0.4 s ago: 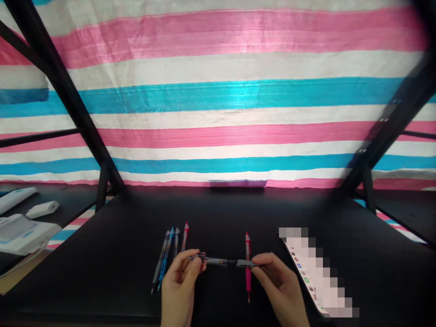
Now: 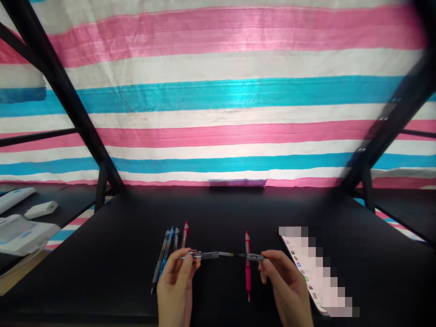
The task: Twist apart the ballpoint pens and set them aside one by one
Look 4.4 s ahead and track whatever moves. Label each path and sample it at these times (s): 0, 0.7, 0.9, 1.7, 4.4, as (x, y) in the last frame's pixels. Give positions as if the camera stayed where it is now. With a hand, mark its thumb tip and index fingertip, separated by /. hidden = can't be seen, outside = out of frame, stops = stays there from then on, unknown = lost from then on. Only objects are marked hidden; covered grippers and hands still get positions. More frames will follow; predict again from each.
gray ballpoint pen: (223, 255) (225, 258) (224, 260) (222, 261) (190, 244)
left hand: (190, 256)/(188, 251) (194, 256)/(191, 252) (200, 257)/(197, 253) (203, 256)/(201, 253) (196, 220)/(192, 211)
right hand: (264, 260)/(262, 256) (269, 260)/(266, 258) (257, 262)/(255, 260) (252, 261)/(248, 273) (250, 264)/(252, 284)

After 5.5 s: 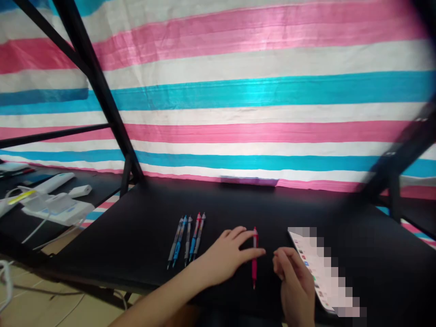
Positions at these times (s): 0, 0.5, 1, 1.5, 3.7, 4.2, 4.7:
pink ballpoint pen: (255, 257) (239, 251) (237, 249) (234, 247) (240, 249) (234, 247) (230, 246)
left hand: (243, 256)/(263, 251) (233, 249)/(241, 247) (240, 245)/(241, 251) (225, 242)/(219, 236) unknown
right hand: (279, 251)/(275, 261) (252, 251)/(252, 272) (255, 252)/(250, 266) (258, 257)/(252, 253) (268, 255)/(267, 272) (356, 304)/(335, 290) (367, 311)/(348, 300)

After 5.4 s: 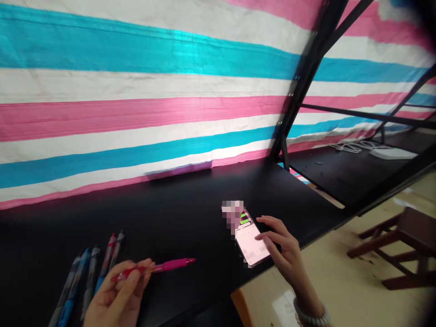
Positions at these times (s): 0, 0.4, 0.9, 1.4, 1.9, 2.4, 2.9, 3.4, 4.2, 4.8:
pink ballpoint pen: (153, 269) (153, 269) (152, 270) (151, 271) (155, 274) (151, 277) (148, 277) (155, 278) (163, 267) (155, 275)
left hand: (137, 271)/(131, 266) (135, 272)/(130, 266) (136, 273)/(130, 267) (135, 272)/(130, 267) (134, 282)/(132, 282) (131, 282)/(130, 279) (129, 283)/(128, 282) (130, 280)/(126, 282) (112, 283)/(115, 282) (123, 281)/(124, 280)
right hand: (266, 237)/(256, 241) (256, 244)/(246, 248) (266, 230)/(252, 223) (266, 229)/(256, 226) (181, 255)/(185, 285) (184, 259)/(187, 273) (182, 261)/(184, 270) (188, 266)/(190, 266) (209, 248)/(209, 247) (187, 266)/(188, 259)

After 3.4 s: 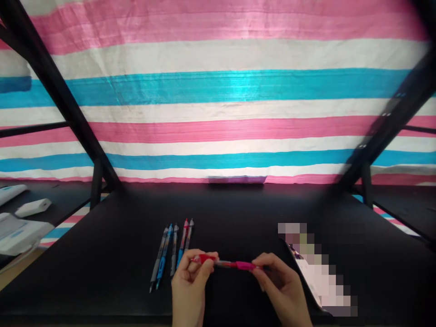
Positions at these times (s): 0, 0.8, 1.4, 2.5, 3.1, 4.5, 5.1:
pink ballpoint pen: (225, 264) (233, 257) (225, 261) (223, 261) (221, 261) (210, 272) (207, 266)
left hand: (211, 256)/(203, 256) (202, 252)/(197, 253) (208, 254)/(202, 254) (210, 253)/(206, 253) (208, 253)/(204, 252) (208, 243)/(202, 232) (206, 234)/(201, 225)
right hand: (253, 267)/(253, 269) (274, 258)/(273, 258) (250, 267)/(249, 261) (251, 264)/(246, 254) (245, 267)/(245, 282) (251, 261)/(246, 278) (248, 262)/(247, 280)

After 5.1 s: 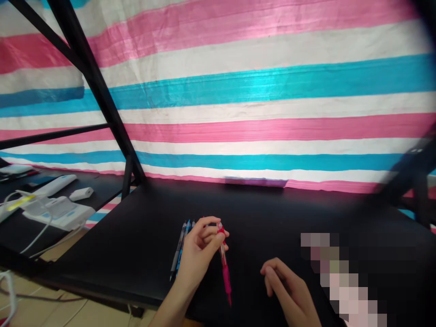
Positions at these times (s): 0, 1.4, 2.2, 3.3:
gray ballpoint pen: (213, 229) (213, 229) (219, 240) (247, 260)
pink ballpoint pen: (225, 263) (209, 244) (219, 239) (253, 259)
gray ballpoint pen: (177, 252) hidden (200, 227) (228, 242)
blue ballpoint pen: (183, 247) (183, 247) (204, 229) (233, 239)
gray ballpoint pen: (193, 225) (193, 225) (210, 228) (238, 235)
pink and blue ballpoint pen: (203, 238) (203, 238) (214, 230) (243, 246)
left hand: (225, 232)/(220, 222) (207, 225)/(214, 216) (217, 254)/(223, 233) (254, 273)/(252, 247)
right hand: (266, 266)/(264, 284) (264, 266)/(267, 287) (389, 314)/(370, 299) (366, 290)/(348, 294)

